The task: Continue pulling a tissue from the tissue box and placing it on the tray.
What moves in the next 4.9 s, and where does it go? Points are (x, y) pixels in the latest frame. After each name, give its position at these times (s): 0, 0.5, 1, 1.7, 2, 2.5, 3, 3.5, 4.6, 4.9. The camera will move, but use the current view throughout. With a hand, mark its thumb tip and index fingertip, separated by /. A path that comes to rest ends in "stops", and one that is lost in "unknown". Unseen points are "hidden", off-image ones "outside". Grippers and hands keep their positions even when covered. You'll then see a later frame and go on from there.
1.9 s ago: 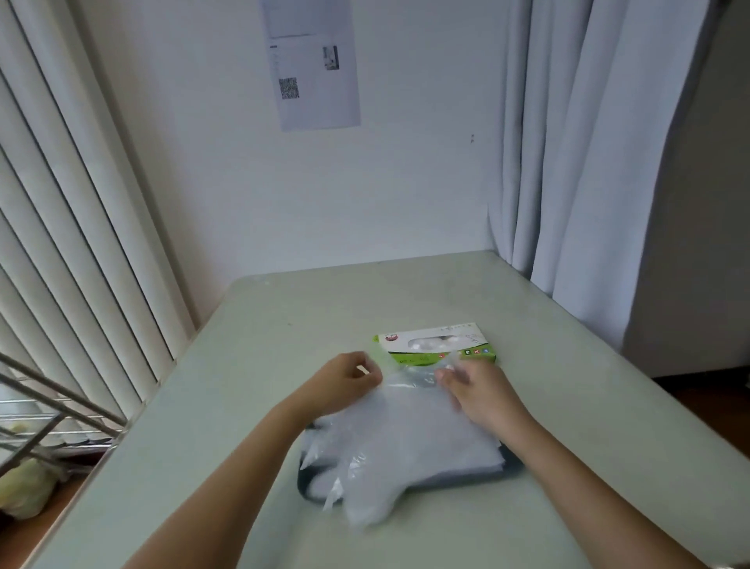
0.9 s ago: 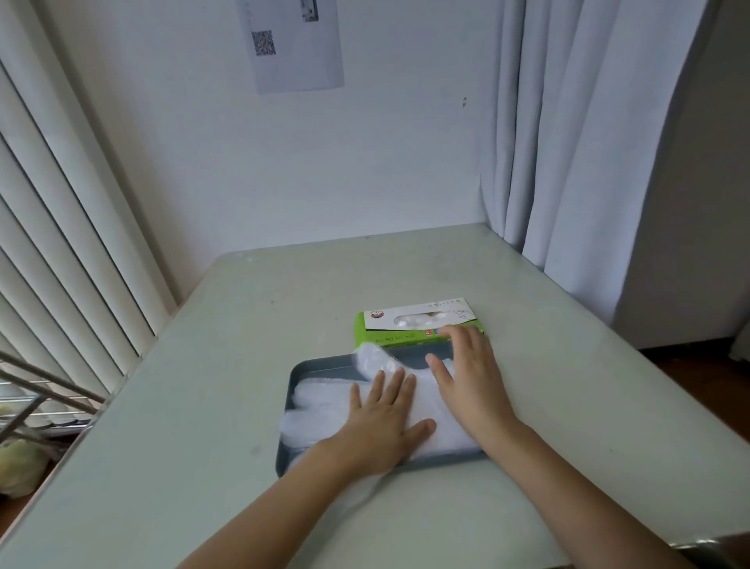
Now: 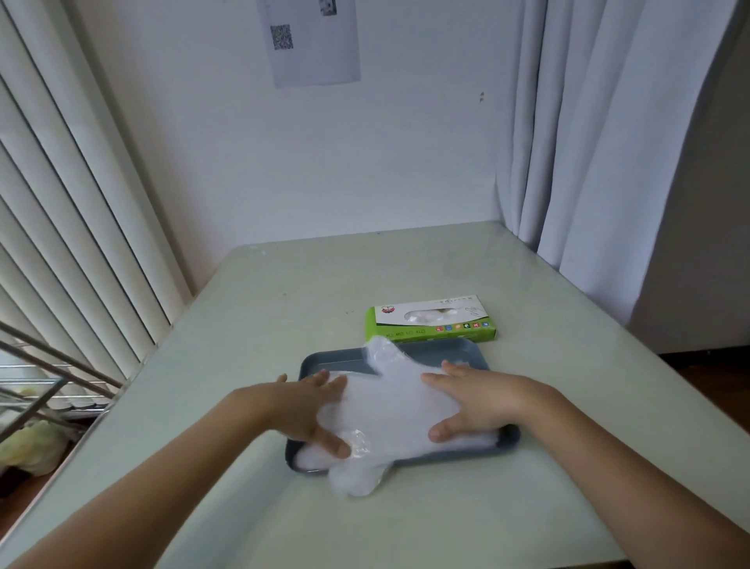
clear plastic glove: hidden hidden (416, 316) (428, 306) (436, 297) (442, 345) (427, 365) (356, 330) (323, 349) (305, 321)
left hand: (354, 445)/(345, 373) (395, 323)/(382, 298) (409, 328)/(395, 303) (412, 335)/(396, 299) (414, 334)/(398, 300) (429, 238)/(443, 272) (400, 325)/(388, 334) (324, 294)/(319, 298) (285, 302)/(296, 310) (264, 292)/(271, 296)
right hand: (427, 431)/(423, 368) (417, 322)/(413, 313) (417, 314)/(424, 319) (419, 311)/(433, 297) (457, 270)/(448, 274) (443, 289)/(445, 319) (456, 257)/(400, 325) (404, 282)/(399, 292) (332, 329)/(332, 315) (345, 289)/(340, 316)

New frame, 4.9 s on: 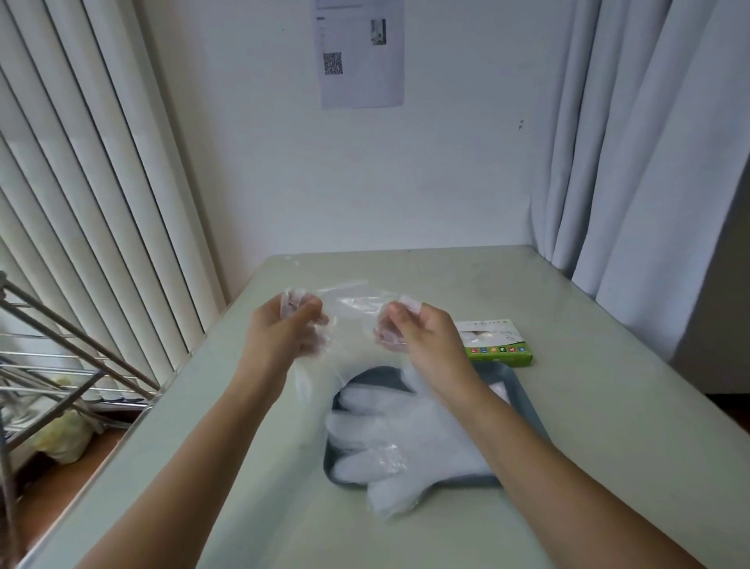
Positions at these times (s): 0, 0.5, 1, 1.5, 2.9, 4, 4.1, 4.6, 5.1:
clear plastic glove: (349, 334) (421, 421) (441, 429) (426, 418) (436, 439) stops
clear plastic glove: hidden hidden hidden hidden (449, 336) (463, 312) (467, 311) (482, 325) (481, 320)
left hand: (315, 304)/(321, 309) (366, 402)/(373, 398) (449, 373)/(450, 342) (461, 437)/(454, 386) (442, 345)/(434, 320) (438, 349)/(443, 324) (439, 349)/(442, 323) (481, 315)/(471, 312) (452, 312)/(452, 313)
right hand: (392, 306)/(386, 332) (475, 379)/(490, 395) (487, 384)/(501, 401) (432, 400)/(431, 365) (446, 335)/(449, 340) (477, 291)/(480, 311) (480, 286)/(482, 306) (472, 308)/(479, 306) (495, 292)/(494, 299)

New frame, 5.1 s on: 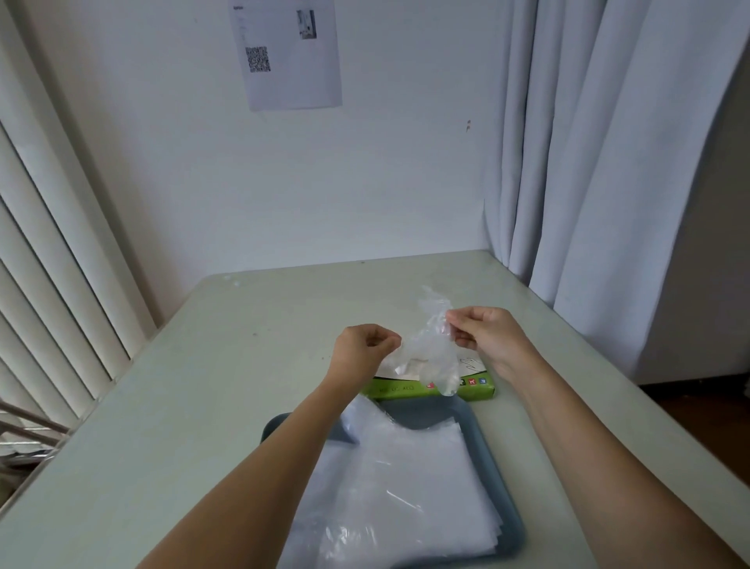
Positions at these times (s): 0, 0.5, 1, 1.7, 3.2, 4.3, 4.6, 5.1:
clear plastic glove: (431, 348) (435, 362) (436, 364) (436, 357) (435, 408) (374, 476) (369, 481) (373, 475)
left hand: (399, 340)/(399, 341) (424, 350)/(418, 346) (437, 353)/(421, 343) (417, 375)/(428, 369) (440, 421)/(444, 395) (331, 459)/(309, 462) (284, 443)/(279, 416) (430, 511)/(401, 431)
right hand: (444, 316)/(443, 323) (435, 338)/(437, 335) (438, 354)/(437, 352) (447, 330)/(458, 339) (430, 250)/(404, 242) (442, 445)/(448, 462) (447, 448)/(459, 468) (441, 436)/(456, 439)

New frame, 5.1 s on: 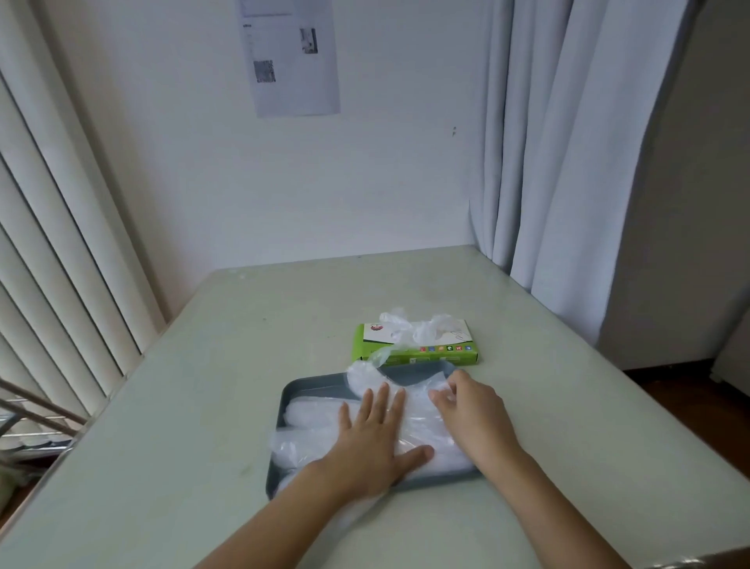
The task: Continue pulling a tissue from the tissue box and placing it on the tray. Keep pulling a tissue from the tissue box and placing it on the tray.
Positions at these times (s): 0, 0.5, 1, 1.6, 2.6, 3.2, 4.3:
clear plastic glove: (377, 425) (377, 425) (377, 433) (379, 440) stops
clear plastic glove: (416, 327) (416, 327) (416, 327) (416, 327) (425, 301) (440, 347) (377, 345)
left hand: (426, 445)/(400, 388) (428, 462)/(391, 388) (319, 471)/(331, 388) (371, 357)/(365, 329) (406, 351)/(400, 336) (445, 316)/(444, 321) (343, 377)/(356, 379)
right hand: (434, 387)/(446, 390) (405, 430)/(399, 390) (434, 465)/(425, 402) (441, 340)/(432, 298) (435, 265)/(433, 268) (416, 277)/(416, 288) (397, 290)/(395, 315)

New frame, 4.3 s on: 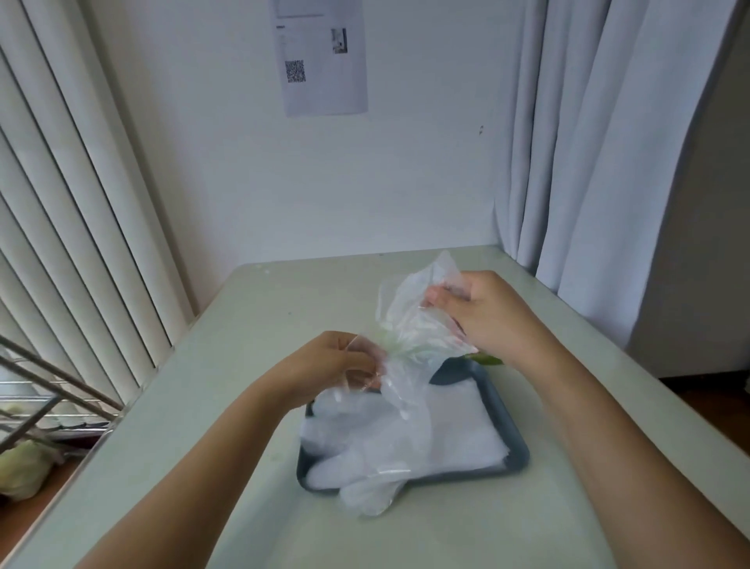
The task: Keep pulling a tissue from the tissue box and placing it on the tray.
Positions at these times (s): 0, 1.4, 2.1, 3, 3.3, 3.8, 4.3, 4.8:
clear plastic glove: (408, 340) (405, 428) (405, 431) (404, 427) (405, 425) (404, 423) (399, 427) (410, 438)
left hand: (372, 370)/(385, 373) (439, 443)/(437, 418) (412, 406)/(416, 381) (407, 411)/(410, 381) (403, 429)/(410, 379) (419, 419)/(408, 370) (354, 478)/(351, 386) (328, 405)/(319, 369)
right hand: (428, 287)/(426, 311) (448, 386)/(458, 412) (449, 389)/(462, 413) (397, 506)/(389, 471) (378, 538)/(351, 496) (441, 430)/(430, 397) (459, 467)/(438, 395) (456, 375)/(455, 360)

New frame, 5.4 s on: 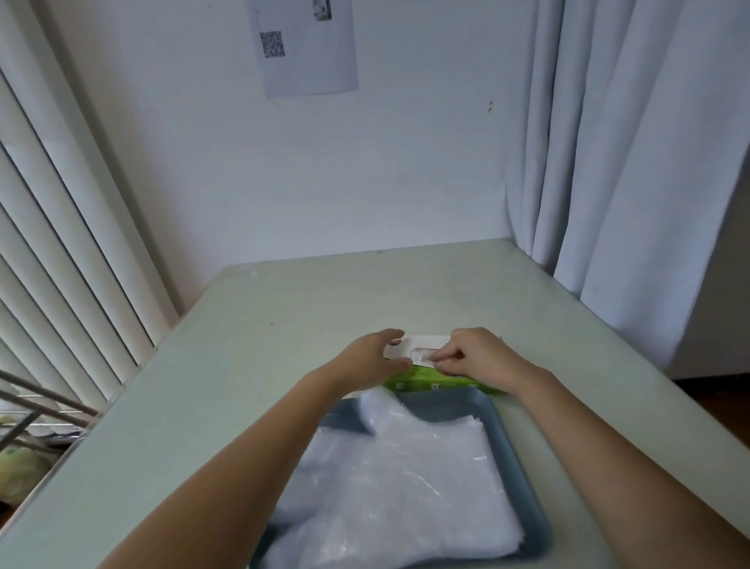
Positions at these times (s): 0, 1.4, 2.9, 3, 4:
clear plastic glove: (424, 354) (436, 342) (465, 314) (472, 292) (455, 369)
left hand: (410, 360)/(403, 331) (434, 358)/(420, 336) (428, 337)/(433, 354) (426, 341)/(432, 358) (394, 359)/(414, 366)
right hand: (437, 366)/(426, 359) (440, 329)/(442, 331) (465, 274)/(463, 281) (486, 241)/(479, 248) (538, 260)/(463, 317)

